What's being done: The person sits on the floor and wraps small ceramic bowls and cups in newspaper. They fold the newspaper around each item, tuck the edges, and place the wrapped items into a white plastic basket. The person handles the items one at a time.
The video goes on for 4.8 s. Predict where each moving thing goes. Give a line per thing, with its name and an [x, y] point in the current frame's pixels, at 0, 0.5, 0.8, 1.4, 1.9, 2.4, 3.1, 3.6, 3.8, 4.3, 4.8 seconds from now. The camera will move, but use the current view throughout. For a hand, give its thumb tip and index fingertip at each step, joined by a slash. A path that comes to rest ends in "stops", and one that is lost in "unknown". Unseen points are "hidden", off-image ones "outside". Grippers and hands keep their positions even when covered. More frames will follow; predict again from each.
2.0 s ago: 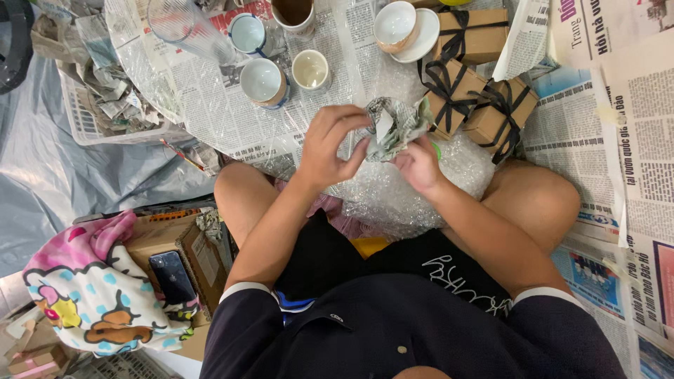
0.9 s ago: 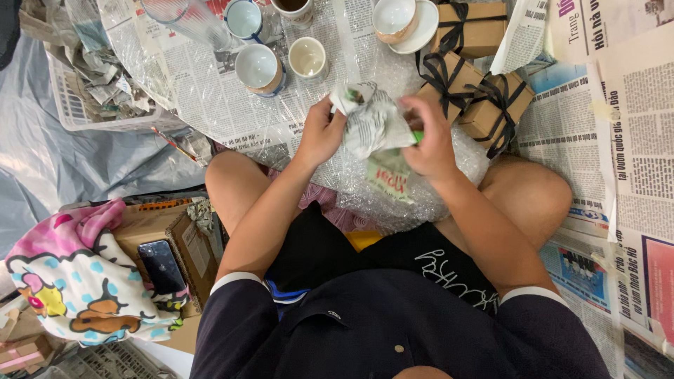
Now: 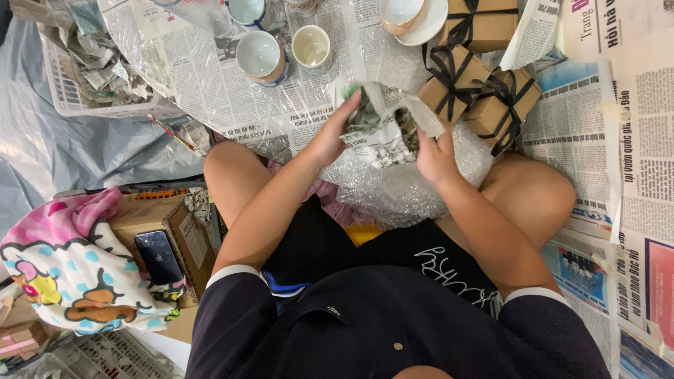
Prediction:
newspaper sheet with green photo print: [385, 124] [399, 125] [417, 123] [479, 68] [438, 81] [416, 96] [363, 103] [390, 105] [391, 101] [396, 113] [390, 114]
small white ceramic saucer: hidden hidden hidden [363, 96] [353, 83] hidden hidden hidden hidden [349, 81] [349, 81]
left hand: [356, 94]/[372, 95] [375, 128]/[373, 109] [375, 124]/[381, 126] [357, 114]/[366, 101] [349, 120]/[359, 100] [337, 96]/[348, 70] [310, 68]/[310, 56] [354, 101]/[352, 95] [351, 104]/[349, 89] [337, 103]/[340, 83] [322, 89]/[324, 72]
right hand: [421, 120]/[416, 105] [423, 124]/[413, 95] [450, 108]/[433, 80] [529, 85]/[534, 65] [498, 93]/[486, 71] [486, 105]/[467, 87] [396, 138]/[395, 127] [434, 99]/[433, 97] [434, 100]/[435, 90] [447, 108]/[443, 85] [449, 94]/[446, 90]

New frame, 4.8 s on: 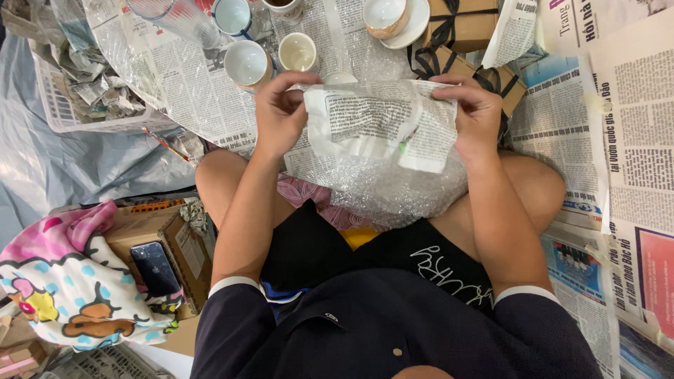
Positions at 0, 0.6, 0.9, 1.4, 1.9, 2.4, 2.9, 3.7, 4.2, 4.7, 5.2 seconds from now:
newspaper sheet with green photo print: [381, 121] [376, 114] [373, 110] [376, 102] [388, 93] [384, 89] [371, 135] [375, 138] [377, 136] [382, 114] [370, 135]
left hand: [314, 100]/[314, 83] [299, 97]/[322, 92] [327, 93]/[305, 49] [332, 100]/[318, 64] [334, 112]/[328, 84] [331, 106]/[322, 74] [352, 141]/[354, 107] [370, 146]/[372, 135] [361, 133]/[357, 126] [331, 111]/[324, 106] [355, 134]/[354, 127]
right hand: [438, 99]/[435, 95] [461, 108]/[442, 105] [419, 115]/[448, 76] [415, 115]/[431, 79] [425, 106]/[447, 72] [422, 105]/[430, 90] [394, 146]/[398, 136] [386, 137]/[386, 128] [396, 127]/[394, 120] [436, 101]/[438, 94] [388, 136]/[385, 125]

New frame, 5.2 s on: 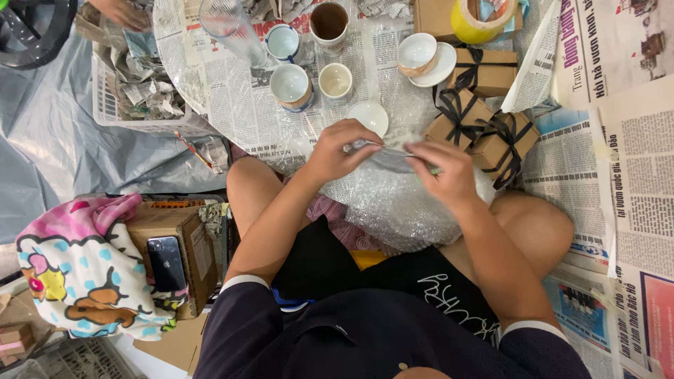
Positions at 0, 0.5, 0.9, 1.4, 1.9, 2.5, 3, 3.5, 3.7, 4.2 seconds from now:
newspaper sheet with green photo print: [392, 154] [417, 121] [418, 115] [408, 117] [406, 137] [396, 156] [389, 130] [372, 176] [370, 179] [365, 210]
left hand: [379, 150]/[378, 144] [379, 140]/[374, 100] [380, 131]/[372, 123] [373, 128]/[376, 128] [375, 144]/[381, 130] [366, 138]/[382, 124] [362, 132]/[364, 113] [352, 183]/[350, 170] [351, 182]/[347, 170] [362, 206]/[362, 193]
right hand: [408, 157]/[406, 146] [444, 137]/[445, 129] [445, 135]/[446, 126] [430, 141]/[429, 133] [437, 138]/[432, 133] [419, 149]/[416, 135] [420, 138]/[414, 134] [404, 181]/[403, 167] [401, 181]/[405, 174] [386, 196]/[385, 185]

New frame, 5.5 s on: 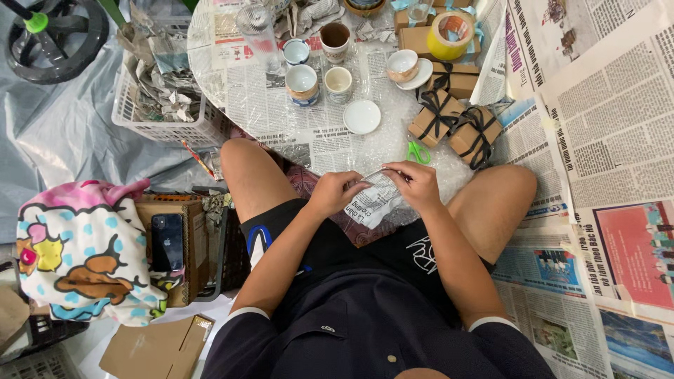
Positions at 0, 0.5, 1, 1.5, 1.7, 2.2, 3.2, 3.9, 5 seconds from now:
newspaper sheet with green photo print: [374, 198] [376, 174] [373, 180] [364, 182] [366, 183] [367, 186] [366, 182] [367, 181] [372, 190]
left hand: [369, 189]/[363, 183] [359, 176]/[357, 164] [352, 174]/[355, 166] [340, 180]/[348, 185] [345, 176]/[355, 165] [355, 181]/[356, 170] [351, 182]/[358, 171] [354, 179]/[357, 169] [361, 195]/[364, 182]
right hand: [385, 172]/[385, 164] [379, 172]/[378, 164] [387, 173]/[383, 165] [381, 176]/[377, 163] [380, 174]/[378, 164] [381, 172]/[375, 166] [373, 182]/[373, 173] [374, 180]/[371, 168] [382, 182]/[375, 176]

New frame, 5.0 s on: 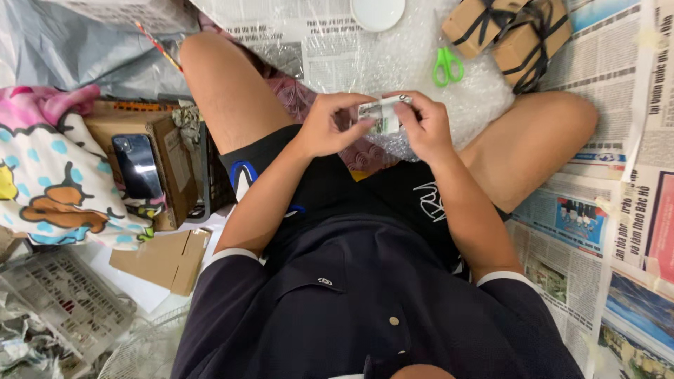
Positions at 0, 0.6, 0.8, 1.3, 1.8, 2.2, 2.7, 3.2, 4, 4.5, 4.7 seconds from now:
newspaper sheet with green photo print: [381, 114] [373, 107] [360, 100] outside hidden hidden hidden hidden hidden hidden hidden
left hand: [366, 121]/[372, 103] [363, 112]/[371, 93] [342, 102]/[347, 92] [25, 57]/[8, 55] outside outside outside outside outside outside outside
right hand: [395, 104]/[387, 93] [393, 106]/[387, 96] [382, 105]/[371, 95] [311, 87]/[289, 53] [316, 67]/[291, 38] [322, 45]/[298, 8] [331, 11]/outside [331, 2]/outside outside outside outside

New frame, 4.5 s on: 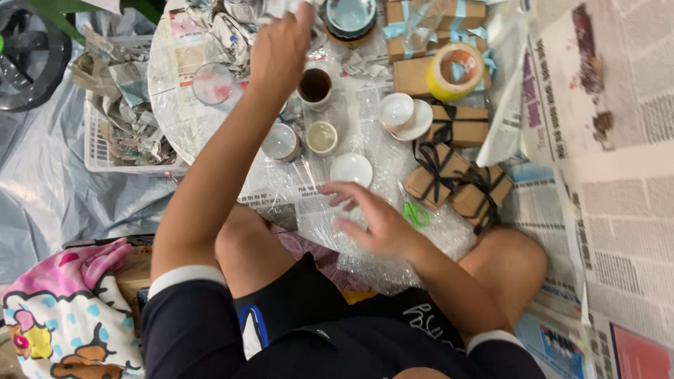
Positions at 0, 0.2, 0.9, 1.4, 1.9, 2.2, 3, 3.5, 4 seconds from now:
crumpled newspaper sheet with blue lettering: [286, 13] [382, 92] [407, 246] [384, 242] [380, 215] [394, 226] [391, 195] [406, 184] [420, 209]
blue and white ceramic bowl: hidden hidden hidden hidden hidden hidden [395, 226] [391, 229] [363, 199]
left hand: [290, 40]/[298, 17] [361, 134]/[373, 120] [366, 251]/[361, 236] [370, 236]/[364, 225] [343, 196]/[350, 199] [373, 218]/[358, 191] [344, 183]/[358, 175] [382, 249]/[385, 234] [365, 215]/[366, 211]
right hand: [336, 224]/[330, 182] [390, 182]/[374, 150] [426, 219]/[397, 211] [411, 228]/[377, 229] [409, 221]/[382, 212] [418, 221]/[380, 212] [432, 223]/[401, 210] [433, 219]/[408, 206] [436, 225]/[417, 204]

